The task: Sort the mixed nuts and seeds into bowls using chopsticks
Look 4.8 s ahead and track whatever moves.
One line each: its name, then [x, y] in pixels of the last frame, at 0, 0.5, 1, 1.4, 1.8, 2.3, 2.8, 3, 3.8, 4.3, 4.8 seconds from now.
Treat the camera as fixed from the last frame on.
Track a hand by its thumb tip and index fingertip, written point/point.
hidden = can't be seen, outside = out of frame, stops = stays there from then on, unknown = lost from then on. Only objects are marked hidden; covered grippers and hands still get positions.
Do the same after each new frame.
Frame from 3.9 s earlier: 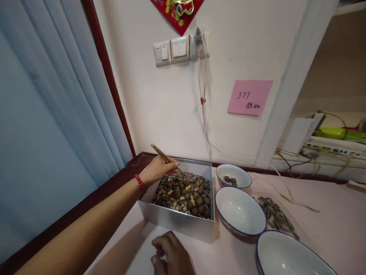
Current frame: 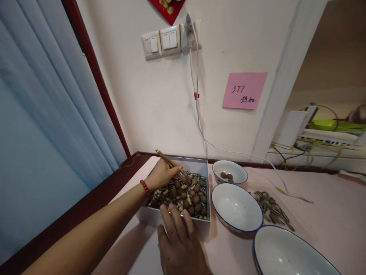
pair of wooden chopsticks: [170, 163] [169, 155] [207, 149] [182, 154] [155, 167] [157, 172] [163, 173] [162, 172] [163, 171] [164, 173] [164, 174]
round brown nut: hidden [197, 172] [228, 172] hidden hidden hidden hidden hidden hidden hidden hidden
left hand: [183, 168]/[183, 169] [183, 154]/[182, 156] [218, 149]/[218, 151] [196, 154]/[194, 155] [172, 170]/[172, 172] [173, 174]/[172, 177] [175, 176]/[175, 179] [175, 175]/[175, 178] [177, 174]/[180, 175] [179, 176]/[179, 176] [177, 178]/[178, 179]

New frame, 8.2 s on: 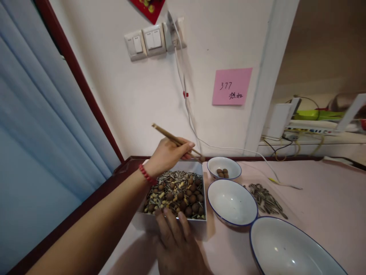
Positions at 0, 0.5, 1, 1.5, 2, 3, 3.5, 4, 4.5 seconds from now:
pair of wooden chopsticks: [178, 142] [186, 150] [136, 181] [145, 184] [140, 183] [187, 152] [164, 173] [171, 174] [169, 174]
round brown nut: [202, 159] [219, 171] [219, 171] [219, 171] [219, 171] hidden hidden hidden hidden
left hand: [196, 144]/[195, 150] [202, 150]/[201, 152] [157, 183]/[159, 184] [162, 187]/[163, 188] [160, 184]/[161, 186] [205, 154]/[203, 157] [182, 176]/[183, 176] [186, 177]/[186, 180] [184, 176]/[186, 178]
right hand: [156, 241]/[156, 236] [156, 241]/[156, 233] [157, 242]/[157, 236] [157, 242]/[156, 236] [158, 243]/[157, 236] [155, 236]/[156, 227] [158, 243]/[157, 236] stops

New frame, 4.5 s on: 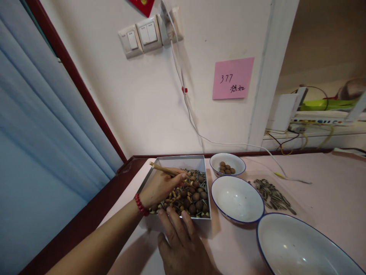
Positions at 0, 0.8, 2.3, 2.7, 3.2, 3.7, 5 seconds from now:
pair of wooden chopsticks: [170, 173] [177, 143] [172, 169] [166, 168] [161, 157] [201, 147] [178, 161]
round brown nut: hidden hidden hidden hidden [195, 165] [227, 163] hidden
left hand: [186, 174]/[188, 176] [198, 141]/[198, 144] [186, 170]/[186, 173] [182, 167]/[183, 170] [180, 154]/[179, 156] [216, 144]/[215, 146] [193, 162]/[193, 166]

